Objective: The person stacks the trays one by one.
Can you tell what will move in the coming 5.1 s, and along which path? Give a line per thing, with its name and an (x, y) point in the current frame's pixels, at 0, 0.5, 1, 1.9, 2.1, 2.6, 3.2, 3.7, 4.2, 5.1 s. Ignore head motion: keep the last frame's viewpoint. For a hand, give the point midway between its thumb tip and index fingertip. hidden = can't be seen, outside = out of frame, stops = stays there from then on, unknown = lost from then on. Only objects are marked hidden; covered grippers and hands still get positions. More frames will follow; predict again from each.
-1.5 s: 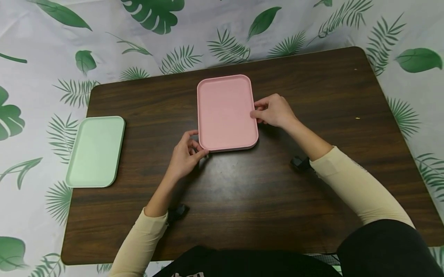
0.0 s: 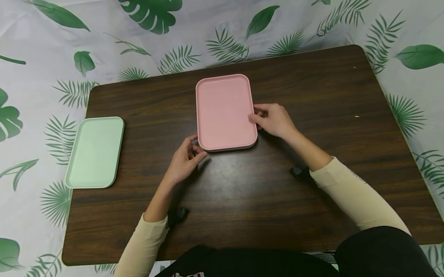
light green tray: (95, 152) (95, 152) (95, 152) (95, 152) (95, 152) (95, 152) (96, 150) (98, 151) (105, 150) (110, 152)
left hand: (205, 144) (195, 150) (158, 145) (70, 161) (58, 169) (62, 179) (66, 181) (67, 182) (80, 186) (89, 190)
right hand: (252, 111) (254, 102) (202, 113) (145, 171) (139, 174) (130, 174) (125, 178) (126, 177) (127, 175) (131, 169)

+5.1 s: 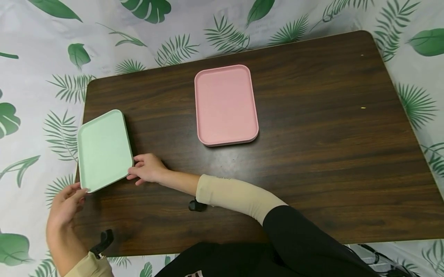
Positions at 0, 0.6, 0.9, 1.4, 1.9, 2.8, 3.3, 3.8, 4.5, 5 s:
light green tray: (105, 151) (94, 138) (95, 126) (125, 106) (167, 97) (218, 103) (224, 100) (225, 101) stops
left hand: (89, 187) (84, 180) (88, 171) (115, 154) (149, 144) (195, 144) (200, 138) stops
right hand: (131, 165) (126, 154) (133, 144) (166, 128) (207, 124) (254, 133) (257, 130) stops

